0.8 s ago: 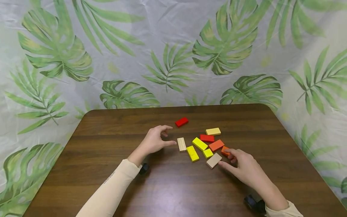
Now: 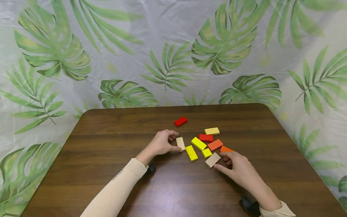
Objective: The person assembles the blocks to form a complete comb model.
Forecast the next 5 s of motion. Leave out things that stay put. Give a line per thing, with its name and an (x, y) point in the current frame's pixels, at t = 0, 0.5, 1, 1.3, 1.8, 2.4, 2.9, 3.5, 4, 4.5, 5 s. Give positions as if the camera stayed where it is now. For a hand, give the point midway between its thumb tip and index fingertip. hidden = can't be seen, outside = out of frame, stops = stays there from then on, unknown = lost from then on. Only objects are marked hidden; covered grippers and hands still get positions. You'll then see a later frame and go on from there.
striped natural wood block: (181, 143) (181, 144) (181, 144) (181, 144) (181, 144) (164, 133) (153, 131) stops
left hand: (184, 142) (185, 144) (185, 145) (185, 145) (185, 145) (169, 133) (158, 130) (157, 132) stops

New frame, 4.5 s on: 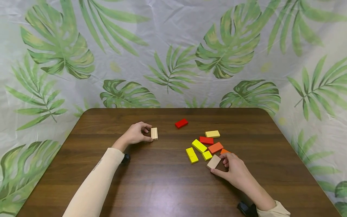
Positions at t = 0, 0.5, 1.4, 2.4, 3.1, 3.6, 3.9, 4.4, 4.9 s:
plain beige wood block: (214, 162) (214, 162) (197, 148) (171, 145) (159, 148) (157, 147) stops
right hand: (218, 164) (218, 165) (203, 150) (177, 147) (165, 147) (162, 148) stops

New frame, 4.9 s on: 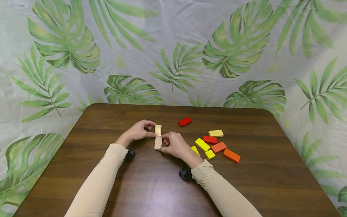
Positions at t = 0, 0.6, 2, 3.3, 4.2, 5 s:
left hand: (160, 130) (160, 129) (161, 130) (162, 136) stops
right hand: (163, 144) (163, 143) (162, 143) (172, 143) (195, 152) (197, 153)

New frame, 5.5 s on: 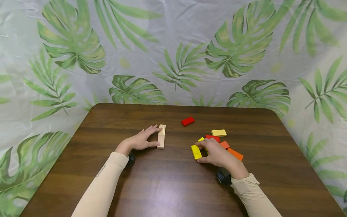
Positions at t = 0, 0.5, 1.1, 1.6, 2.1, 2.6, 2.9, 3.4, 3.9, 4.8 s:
yellow rectangular block: (196, 153) (196, 153) (193, 152) (186, 150) (174, 152) (166, 155) (162, 154) (159, 154) stops
right hand: (199, 152) (200, 153) (197, 152) (190, 150) (179, 153) (172, 154) (168, 154) (165, 154) stops

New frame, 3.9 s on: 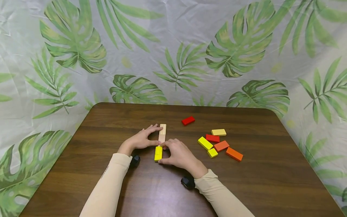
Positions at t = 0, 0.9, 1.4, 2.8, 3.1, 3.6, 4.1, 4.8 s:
right hand: (164, 154) (164, 154) (164, 154) (166, 155) (167, 156) (174, 152) (190, 147) (212, 149)

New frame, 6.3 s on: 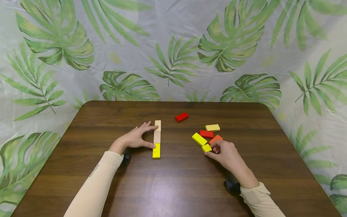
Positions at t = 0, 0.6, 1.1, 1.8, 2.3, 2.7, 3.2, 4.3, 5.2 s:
small yellow square block: (207, 148) (206, 149) (205, 149) (206, 148) (204, 148) (199, 147) (188, 152) (171, 160) (162, 161)
right hand: (211, 152) (211, 152) (211, 153) (212, 152) (209, 150) (206, 150) (194, 154) (177, 162) (169, 161)

